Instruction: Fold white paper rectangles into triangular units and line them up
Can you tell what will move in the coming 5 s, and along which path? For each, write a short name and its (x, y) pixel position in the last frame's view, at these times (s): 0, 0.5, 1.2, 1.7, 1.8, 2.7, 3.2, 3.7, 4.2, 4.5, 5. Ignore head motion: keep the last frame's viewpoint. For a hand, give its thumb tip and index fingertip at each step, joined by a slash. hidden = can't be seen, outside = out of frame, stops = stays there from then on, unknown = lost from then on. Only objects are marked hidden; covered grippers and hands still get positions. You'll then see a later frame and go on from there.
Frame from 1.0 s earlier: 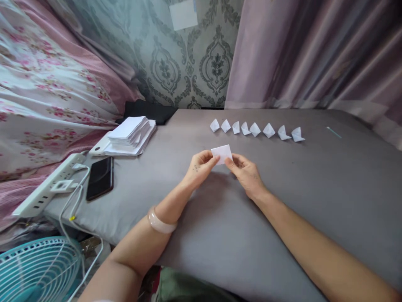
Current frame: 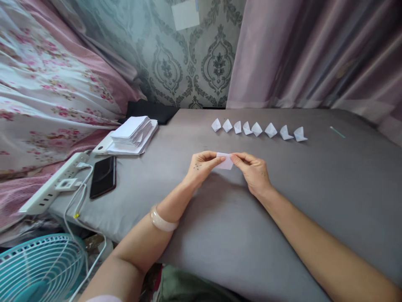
left hand: (227, 158)/(225, 158) (227, 160)/(225, 159) (217, 163)/(225, 162) (212, 170)/(222, 171) (212, 169)/(221, 169) (222, 170)/(220, 170) (217, 168)/(217, 169) (217, 167)/(217, 169) (220, 167)/(220, 167) (225, 169)/(224, 168) (226, 168)/(225, 170)
right hand: (231, 156)/(230, 156) (229, 158)/(228, 157) (234, 164)/(226, 163) (238, 172)/(224, 168) (237, 171)/(224, 168) (229, 172)/(226, 170) (231, 169)/(228, 169) (233, 166)/(232, 169) (233, 166)/(232, 168) (235, 167)/(232, 168) (241, 169)/(232, 168)

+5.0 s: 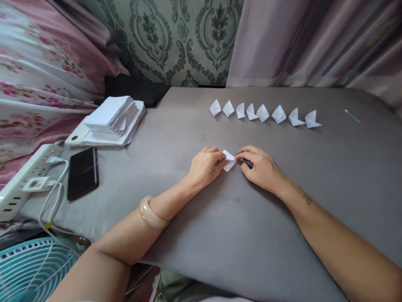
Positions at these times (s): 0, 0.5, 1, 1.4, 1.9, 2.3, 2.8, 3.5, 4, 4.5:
left hand: (227, 161)/(226, 163) (226, 159)/(223, 163) (226, 159)/(221, 162) (218, 158)/(218, 161) (218, 157)/(216, 160) (217, 158)/(216, 162) (216, 157)/(214, 162) (216, 157)/(214, 162) (218, 157)/(227, 157) (218, 157)/(227, 158)
right hand: (244, 162)/(234, 160) (239, 160)/(235, 161) (233, 157)/(236, 160) (234, 156)/(236, 160) (233, 156)/(237, 161) (232, 156)/(236, 161) (232, 155)/(236, 161) (232, 156)/(236, 161) (236, 157)/(240, 158) (247, 165)/(232, 162)

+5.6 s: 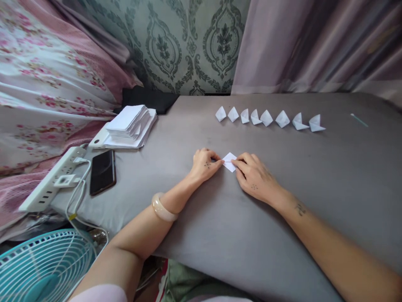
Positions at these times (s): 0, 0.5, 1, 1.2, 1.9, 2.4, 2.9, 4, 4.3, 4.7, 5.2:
white folded paper: (229, 162) (230, 162) (232, 161) (231, 161) (231, 161) (231, 162) (231, 161) (239, 164) (238, 156) (238, 160) (234, 155)
left hand: (222, 161)/(221, 162) (220, 160)/(220, 163) (223, 165)/(229, 166) (223, 169)/(228, 167) (224, 171)/(228, 165) (220, 174)/(223, 171) (224, 158)/(224, 157) (241, 163)/(235, 159) (234, 154)/(229, 156) (237, 162)/(231, 159) (229, 157)/(227, 154)
right hand: (238, 168)/(231, 167) (238, 169)/(231, 165) (239, 168)/(231, 164) (240, 169)/(230, 163) (244, 168)/(231, 163) (247, 166)/(234, 164) (246, 165)/(238, 166) (233, 162)/(231, 160) (236, 157)/(233, 159) (235, 162)/(235, 161) (242, 157)/(237, 158)

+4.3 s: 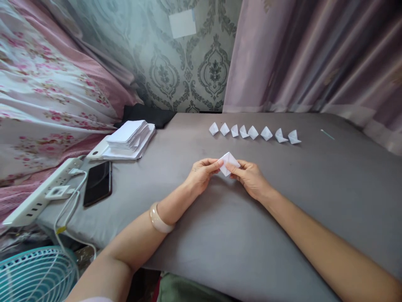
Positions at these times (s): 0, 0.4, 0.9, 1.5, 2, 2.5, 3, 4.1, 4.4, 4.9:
white folded paper: (228, 164) (229, 167) (225, 164) (225, 171) (223, 170) (224, 169) (224, 170) stops
left hand: (225, 162)/(221, 164) (227, 168)/(222, 167) (221, 165)/(219, 162) (219, 174)/(216, 176) (220, 171)/(217, 173) (218, 169)/(216, 172) (218, 170)/(216, 172) (219, 169)/(215, 173) (219, 169)/(215, 173) (219, 168)/(227, 170)
right hand: (226, 165)/(225, 167) (226, 169)/(227, 169) (232, 165)/(228, 167) (232, 175)/(229, 178) (230, 173)/(229, 177) (231, 171)/(231, 176) (230, 171)/(232, 176) (230, 172)/(231, 177) (229, 171)/(232, 177) (236, 170)/(235, 170)

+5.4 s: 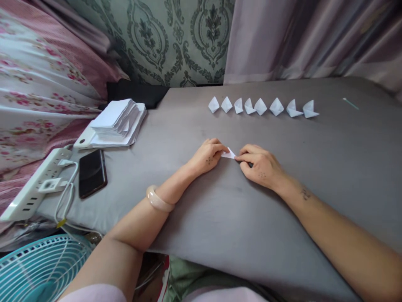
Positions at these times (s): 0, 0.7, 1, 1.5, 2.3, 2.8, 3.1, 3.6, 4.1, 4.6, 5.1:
white folded paper: (229, 154) (227, 152) (224, 153) (226, 152) (232, 139) (241, 145) (235, 153) (226, 141) (222, 146) (234, 151) (246, 151)
left hand: (222, 150)/(230, 153) (221, 150)/(228, 152) (209, 144)/(211, 147) (217, 152)/(215, 156) (219, 143)/(216, 148) (233, 149)/(225, 150) (234, 153)/(228, 153) (228, 148)/(223, 147) (224, 147)/(220, 146) (233, 147)/(234, 144) (246, 147)/(239, 155)
right hand: (245, 160)/(234, 161) (235, 167)/(226, 158) (235, 166)/(226, 161) (235, 165)/(228, 161) (236, 145)/(241, 137) (235, 150)/(235, 151) (231, 157)/(230, 156) (234, 150)/(228, 143) (226, 155)/(222, 149) (238, 148)/(233, 150) (255, 151)/(248, 160)

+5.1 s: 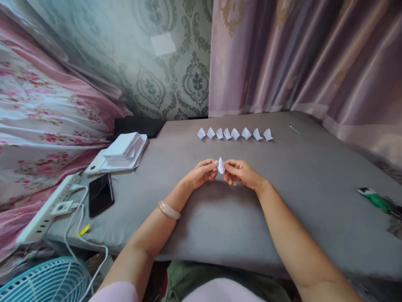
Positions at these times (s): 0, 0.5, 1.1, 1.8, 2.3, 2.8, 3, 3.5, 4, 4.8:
white folded paper: (220, 166) (217, 169) (215, 163) (212, 171) (214, 168) (214, 167) (211, 166) (212, 166) (213, 168) (214, 169)
left hand: (219, 164)/(218, 169) (218, 168)/(217, 169) (215, 163)/(211, 159) (215, 164)/(212, 169) (215, 161)/(212, 166) (215, 163)/(214, 162) (211, 164)/(209, 162) (209, 162)/(211, 164) (214, 170)/(218, 167) (216, 168)/(214, 168)
right hand: (224, 166)/(223, 172) (219, 166)/(220, 170) (217, 163)/(216, 163) (213, 166)/(213, 171) (211, 165)/(212, 176) (214, 162)/(216, 176) (217, 164)/(217, 166) (216, 167)/(213, 167) (218, 168)/(212, 167) (220, 166)/(214, 166)

